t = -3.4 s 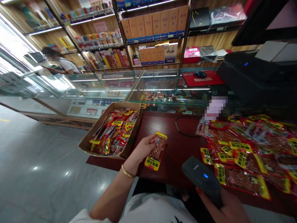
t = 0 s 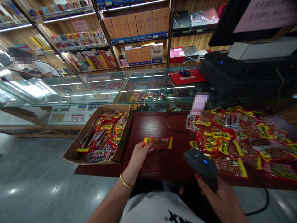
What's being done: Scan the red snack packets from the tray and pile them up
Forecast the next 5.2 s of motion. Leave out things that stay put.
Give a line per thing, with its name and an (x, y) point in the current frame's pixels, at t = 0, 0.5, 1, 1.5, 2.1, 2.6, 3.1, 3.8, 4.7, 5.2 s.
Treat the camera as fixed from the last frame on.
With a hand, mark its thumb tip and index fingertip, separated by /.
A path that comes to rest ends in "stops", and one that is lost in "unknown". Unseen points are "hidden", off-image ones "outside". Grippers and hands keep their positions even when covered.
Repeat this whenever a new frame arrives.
black handheld barcode scanner: (202, 165) (194, 165) (222, 171) (225, 175) (193, 169) (195, 169) (198, 169) (193, 174) (190, 172) (182, 165)
yellow-ended red snack packet: (158, 143) (161, 145) (187, 134) hidden hidden hidden hidden hidden hidden hidden
slim clear snack packet: hidden hidden hidden hidden hidden (101, 134) (147, 131) (155, 141) (160, 142) (166, 144)
left hand: (154, 141)/(154, 141) (157, 145)/(157, 145) (182, 135)/(183, 133) (199, 132)/(199, 128) (105, 142)/(103, 134) (99, 140)/(98, 138) (139, 136)/(143, 132) (150, 149)/(153, 141) (152, 151)/(159, 142) (160, 153)/(167, 142)
right hand: (197, 176)/(198, 180) (192, 172)/(192, 177) (215, 178)/(215, 187) (218, 183)/(217, 192) (191, 180)/(191, 180) unknown

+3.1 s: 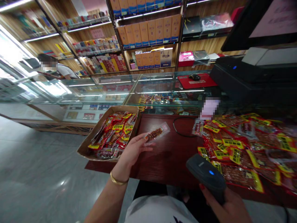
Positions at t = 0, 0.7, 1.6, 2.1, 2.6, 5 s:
black handheld barcode scanner: (207, 175) (201, 181) (199, 178) (190, 170) (199, 175) hidden
slim clear snack packet: (156, 133) (162, 144) (167, 145) (174, 147) (175, 146) hidden
left hand: (148, 137)/(151, 134) (158, 150)/(160, 143) (160, 153)/(167, 144) (167, 156)/(175, 146) (168, 156)/(175, 147) (119, 127)/(121, 124)
right hand: (203, 189)/(205, 196) (201, 193)/(198, 186) (197, 186)/(194, 187) (190, 179)/(187, 176) (198, 185)/(195, 182) unknown

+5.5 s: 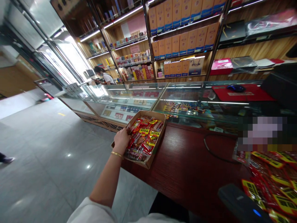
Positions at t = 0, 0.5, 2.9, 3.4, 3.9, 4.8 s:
slim clear snack packet: (130, 129) (190, 156) hidden hidden hidden hidden
slim clear snack packet: hidden (134, 134) (134, 134) (129, 133) (195, 154) (206, 161)
left hand: (129, 135)/(127, 133) (187, 155)/(187, 150) (159, 138)/(160, 135) (133, 137)/(131, 135) (194, 152)/(194, 153) (205, 159)/(206, 156)

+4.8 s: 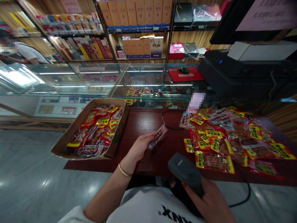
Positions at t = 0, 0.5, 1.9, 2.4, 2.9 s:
black handheld barcode scanner: (186, 172) (211, 178) hidden hidden (192, 168)
slim clear snack packet: (157, 137) (201, 139) hidden (223, 143) (223, 143)
slim clear snack packet: hidden hidden hidden (123, 128) (141, 136)
left hand: (158, 136)/(160, 133) (199, 142)/(200, 136) (97, 135)/(93, 134) (116, 130)/(120, 127) (140, 129)/(148, 134)
right hand: (187, 183)/(182, 174) (208, 189)/(203, 186) unknown

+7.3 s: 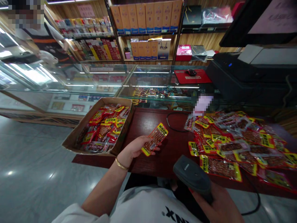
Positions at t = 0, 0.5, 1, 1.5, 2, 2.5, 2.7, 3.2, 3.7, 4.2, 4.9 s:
black handheld barcode scanner: (193, 177) (209, 179) (221, 189) (193, 172) (194, 169) (202, 176) (202, 178) (196, 169) (186, 174) (190, 170) (194, 174)
yellow-ended red snack packet: (155, 139) (195, 128) (229, 116) hidden hidden hidden hidden hidden hidden hidden hidden
small square red snack packet: hidden hidden hidden hidden (90, 135) (146, 139) (156, 145) (158, 138) (152, 136) (154, 136) (163, 138)
left hand: (154, 139)/(158, 140) (194, 132)/(199, 128) (224, 125)/(228, 118) (109, 131)/(111, 126) (87, 139)/(84, 143) (138, 143)/(144, 137) (150, 152)/(155, 149) (152, 142)/(155, 134) (153, 129)/(151, 128) (154, 129)/(152, 129) (165, 131)/(163, 131)
right hand: (192, 188)/(187, 178) (208, 192)/(202, 185) (220, 202)/(217, 205) (189, 185)/(188, 184) (188, 183)/(192, 189) (195, 188)/(196, 191) (196, 190)/(197, 196) (192, 181)/(191, 182) (186, 186)/(183, 179) (190, 181)/(187, 173) (196, 187)/(192, 176)

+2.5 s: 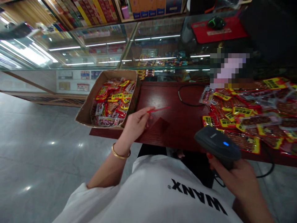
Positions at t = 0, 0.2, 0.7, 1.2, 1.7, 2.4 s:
black handheld barcode scanner: (218, 146) (218, 149) (214, 140) (201, 144) (205, 141) (210, 145)
small square red snack packet: (157, 110) (167, 118) (170, 110) (164, 107) (166, 107) (177, 109)
left hand: (149, 115)/(155, 109) (162, 124)/(166, 122) (163, 114)/(167, 106) (165, 99)/(162, 99) (167, 100)/(164, 101) (179, 102)/(177, 102)
right hand: (210, 156)/(209, 158) (210, 158)/(210, 163) (209, 151)/(206, 151) (201, 154)/(196, 148) (205, 151)/(200, 143) (211, 155)/(206, 146)

